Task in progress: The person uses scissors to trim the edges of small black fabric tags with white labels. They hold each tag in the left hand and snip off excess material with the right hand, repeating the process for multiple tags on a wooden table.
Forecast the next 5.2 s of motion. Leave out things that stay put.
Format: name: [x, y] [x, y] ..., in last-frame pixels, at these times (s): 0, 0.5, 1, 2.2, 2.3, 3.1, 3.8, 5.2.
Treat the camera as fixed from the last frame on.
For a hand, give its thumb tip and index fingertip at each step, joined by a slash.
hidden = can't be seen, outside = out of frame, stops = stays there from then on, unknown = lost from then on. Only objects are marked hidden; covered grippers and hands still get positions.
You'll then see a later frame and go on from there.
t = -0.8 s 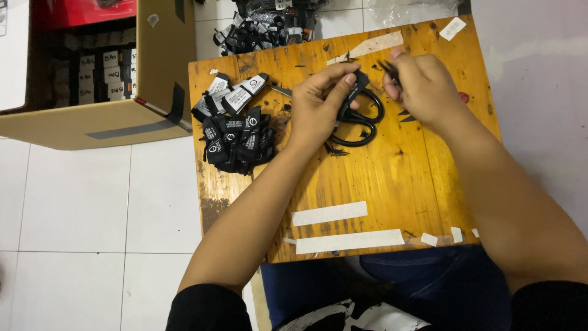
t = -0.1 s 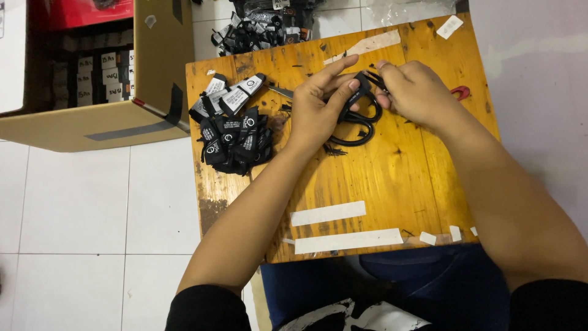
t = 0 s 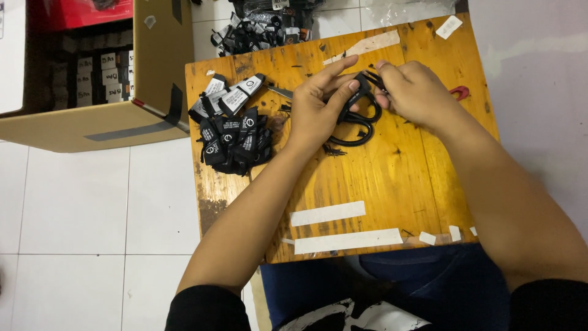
black fabric tag: [358, 86] [360, 88] [361, 88] [350, 84] [350, 81] [351, 69] stops
small black thread snips: [379, 82] [374, 84] [374, 79] [379, 83] [378, 81] [372, 69] stops
left hand: [357, 85]/[355, 58] [358, 87]/[356, 60] [359, 87]/[357, 61] [353, 82]/[352, 78] [356, 78]/[353, 72] [355, 66]/[354, 60] stops

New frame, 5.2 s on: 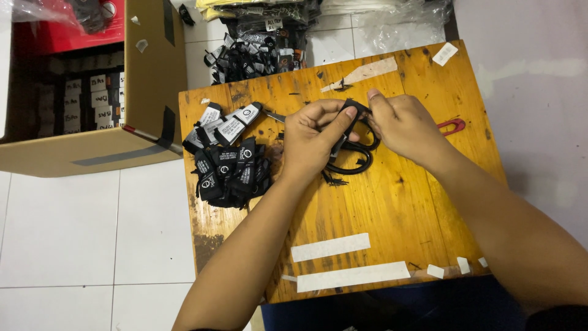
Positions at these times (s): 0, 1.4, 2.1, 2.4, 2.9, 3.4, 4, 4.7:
black fabric tag: [349, 112] [356, 115] [357, 118] [358, 118] [359, 119] [360, 120] [353, 116] [345, 113]
small black thread snips: [368, 112] [372, 114] [372, 116] [372, 116] [374, 117] [373, 117] [380, 100] [386, 106]
left hand: [355, 111]/[353, 105] [358, 114]/[358, 108] [359, 117]/[359, 112] [359, 118]/[359, 111] [361, 121]/[362, 114] [362, 122]/[362, 116] [358, 113]/[357, 109] [352, 112]/[353, 104]
right hand: [372, 94]/[383, 141] [372, 99]/[382, 141] [370, 98]/[382, 141] [370, 95]/[382, 142] [368, 99]/[387, 142] [370, 101]/[386, 144] [386, 79]/[384, 129] [403, 68]/[368, 129]

